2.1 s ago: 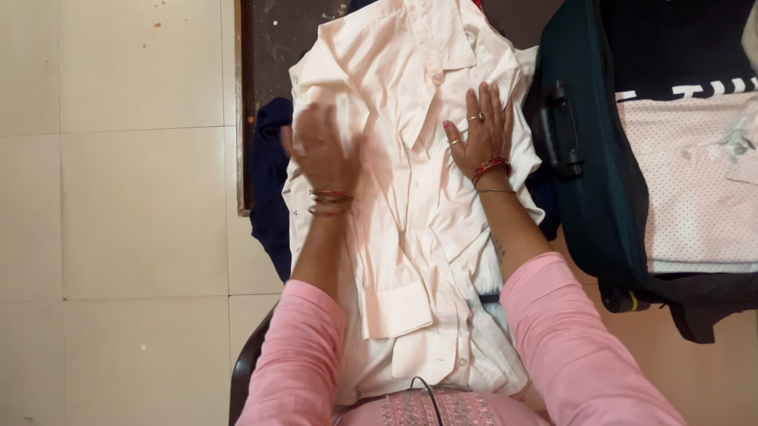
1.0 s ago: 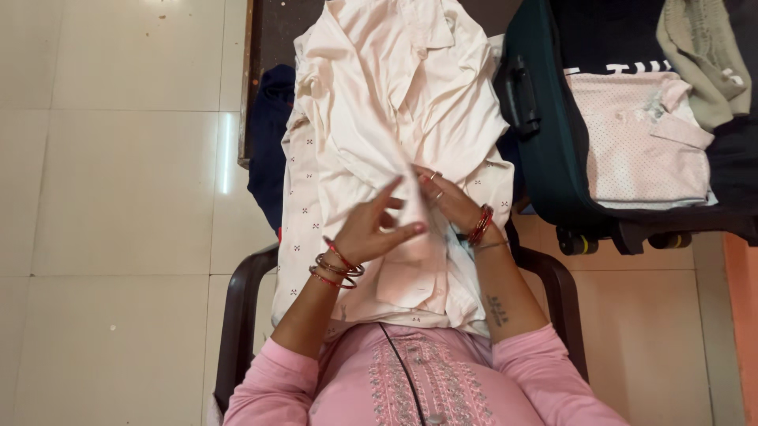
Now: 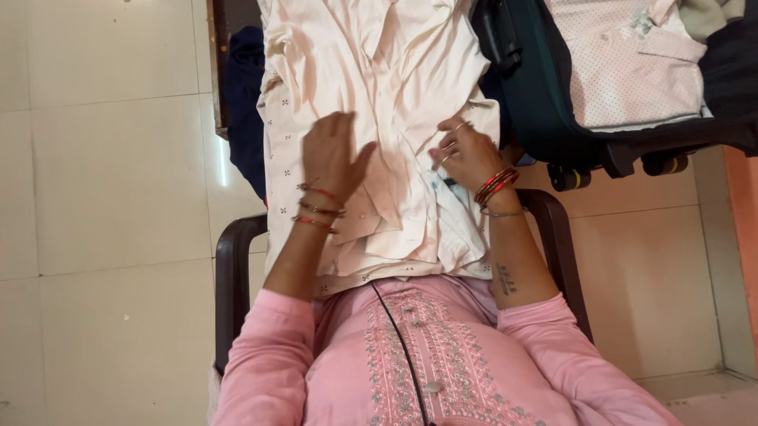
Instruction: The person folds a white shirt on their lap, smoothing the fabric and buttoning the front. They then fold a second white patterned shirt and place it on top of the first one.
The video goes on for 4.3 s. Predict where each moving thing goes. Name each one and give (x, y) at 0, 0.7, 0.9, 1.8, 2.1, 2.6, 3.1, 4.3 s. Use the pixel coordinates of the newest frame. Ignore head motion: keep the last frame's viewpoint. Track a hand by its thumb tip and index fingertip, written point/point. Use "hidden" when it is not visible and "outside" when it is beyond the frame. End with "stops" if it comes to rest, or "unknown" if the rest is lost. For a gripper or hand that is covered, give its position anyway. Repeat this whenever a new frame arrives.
cream white button-up shirt: (381, 95) (377, 95) (378, 91) (383, 98) (382, 110) (374, 96) (383, 93) (380, 79)
left hand: (373, 146)/(351, 114) (384, 151)/(386, 158) (367, 144)/(386, 152) (381, 192)/(367, 183) (384, 157)/(375, 133) (387, 91)/(379, 80) (391, 24)/outside outside
right hand: (427, 155)/(440, 129) (429, 170)/(432, 156) (422, 168)/(414, 162) (429, 217)/(421, 173) (410, 149)/(427, 103) (395, 165)/(398, 133) (401, 148)/(401, 121) outside

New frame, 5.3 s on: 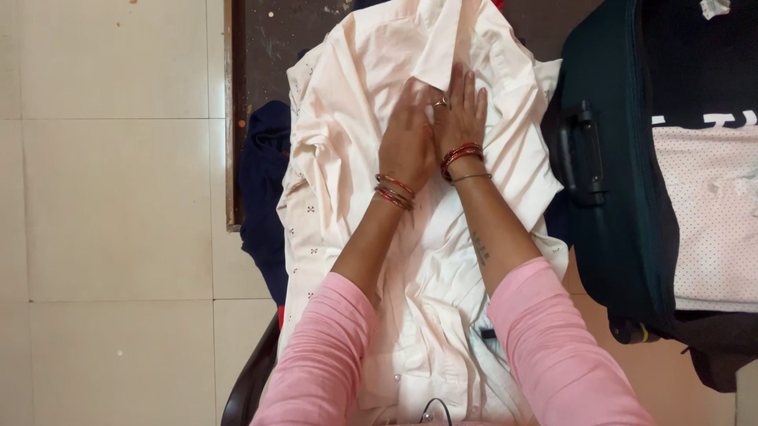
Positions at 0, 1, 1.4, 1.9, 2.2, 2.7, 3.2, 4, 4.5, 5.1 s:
cream white button-up shirt: (426, 201) (423, 262) (425, 297) (430, 401) (431, 374) (433, 423) (417, 356) (419, 282) (417, 294) (420, 288)
left hand: (427, 131)/(422, 90) (413, 319)/(376, 241) (389, 397)/(361, 302) outside/(406, 406) (387, 425)/(387, 400) outside (447, 414)/(429, 347) (334, 265)/(280, 247) (434, 304)/(407, 279) (447, 315)/(431, 301)
right hand: (430, 113)/(433, 82) (444, 252)/(485, 197) (451, 334)/(459, 268) outside/(450, 383) outside/(436, 406) outside/(429, 420) (446, 397)/(461, 337) (449, 392)/(464, 332) (474, 344)/(498, 302) (529, 246)/(561, 239)

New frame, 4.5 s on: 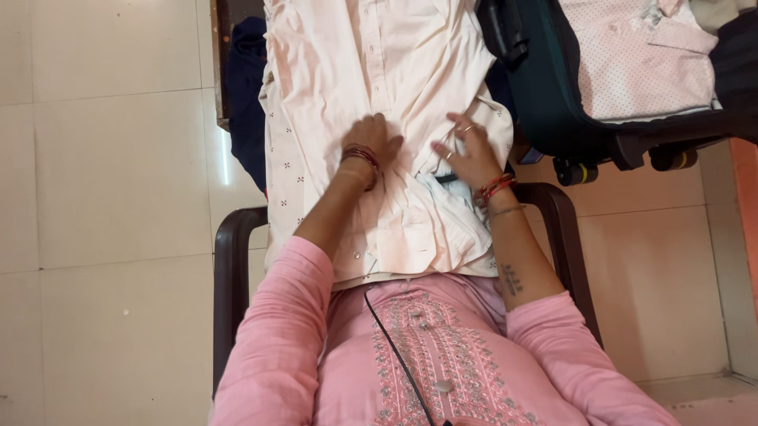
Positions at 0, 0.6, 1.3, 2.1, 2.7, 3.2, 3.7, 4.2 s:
left hand: (401, 137)/(378, 127) (412, 143)/(400, 145) (420, 142)/(403, 146) (404, 130)/(383, 108) (405, 152)/(377, 119) (383, 151)/(366, 122) (390, 161)/(369, 134) (382, 142)/(337, 104)
right hand: (433, 147)/(449, 115) (469, 74)/(490, 54) outside (405, 88)/(421, 56) (404, 166)/(410, 126) (407, 169)/(411, 137) (409, 165)/(412, 133) (412, 162)/(414, 132)

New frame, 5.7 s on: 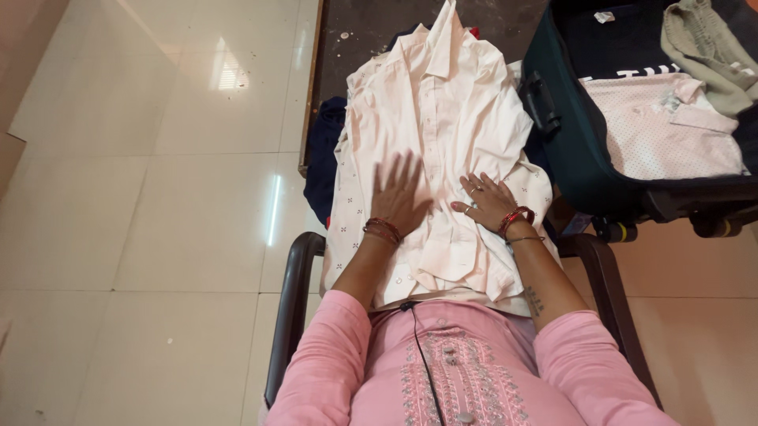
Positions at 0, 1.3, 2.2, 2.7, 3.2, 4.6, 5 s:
left hand: (430, 198)/(411, 161) (465, 204)/(453, 174) (465, 195)/(454, 168) (463, 193)/(453, 172) (464, 194)/(453, 168) (450, 222)/(438, 206) (439, 219)/(426, 217)
right hand: (453, 208)/(464, 180) (434, 146)/(441, 118) (395, 131)/(391, 103) (360, 136)/(355, 107) (381, 126)/(379, 95) (440, 198)/(446, 160) (471, 224)/(476, 179)

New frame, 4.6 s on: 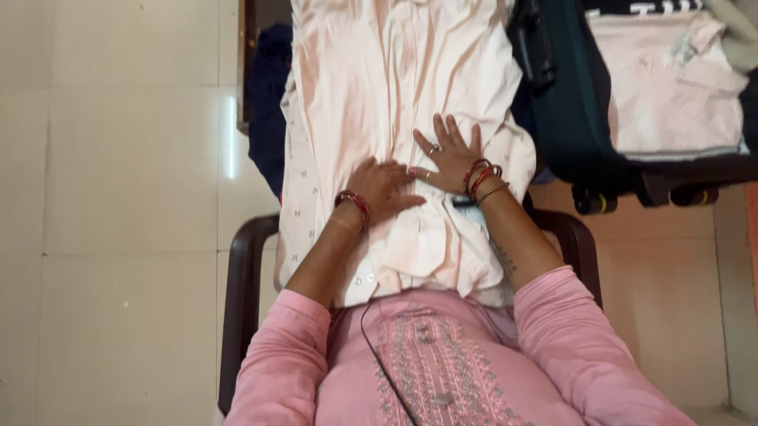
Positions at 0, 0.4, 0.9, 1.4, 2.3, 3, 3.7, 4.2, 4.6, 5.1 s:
left hand: (421, 205)/(409, 185) (409, 204)/(396, 199) (416, 240)/(428, 207) (408, 222)/(407, 193) (454, 251)/(454, 223) (436, 239)/(420, 206) (418, 191)/(422, 163) (393, 197)/(370, 165) (400, 207)/(377, 165) (426, 189)/(407, 160)
right hand: (411, 176)/(416, 132) (442, 205)/(448, 155) (454, 244)/(467, 215) (467, 224)/(460, 201) (468, 207)/(473, 205) (492, 197)/(506, 167) (440, 256)/(429, 241) (412, 206)/(420, 161) (401, 213)/(413, 160) (389, 241)/(399, 189)

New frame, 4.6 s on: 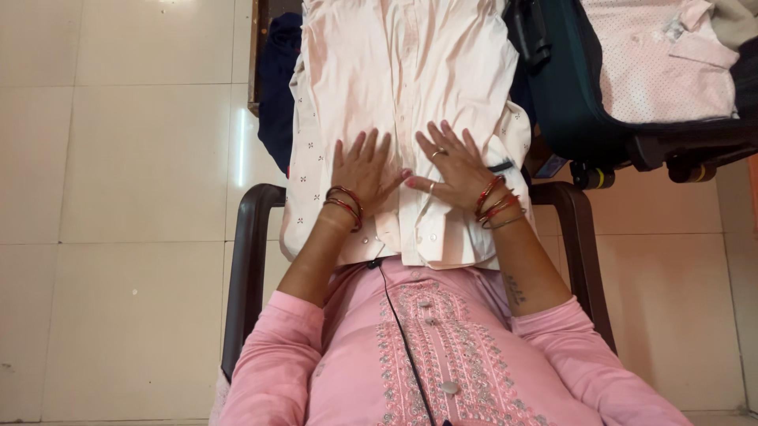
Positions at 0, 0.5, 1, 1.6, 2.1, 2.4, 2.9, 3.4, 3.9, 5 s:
folded pink dotted shirt: (663, 59) (663, 59) (663, 59) (663, 59) (663, 59) (663, 59) (663, 59) (663, 59) (663, 59) (655, 36)
left hand: (409, 180)/(387, 140) (435, 162)/(416, 136) (431, 157)/(419, 149) (428, 166)/(417, 149) (430, 109)/(402, 73) (430, 116)/(401, 80) (428, 111)/(416, 75) (432, 120)/(422, 86) (544, 66)/(557, 8) (592, 77)/(609, 42)
right hand: (410, 184)/(422, 134) (398, 214)/(408, 165) (397, 210)/(408, 167) (427, 116)/(451, 71) (433, 121)/(447, 85) (435, 121)/(447, 86) (432, 122)/(444, 86) (435, 142)/(442, 104) (559, 52)/(560, 37) (619, 64)/(620, 63)

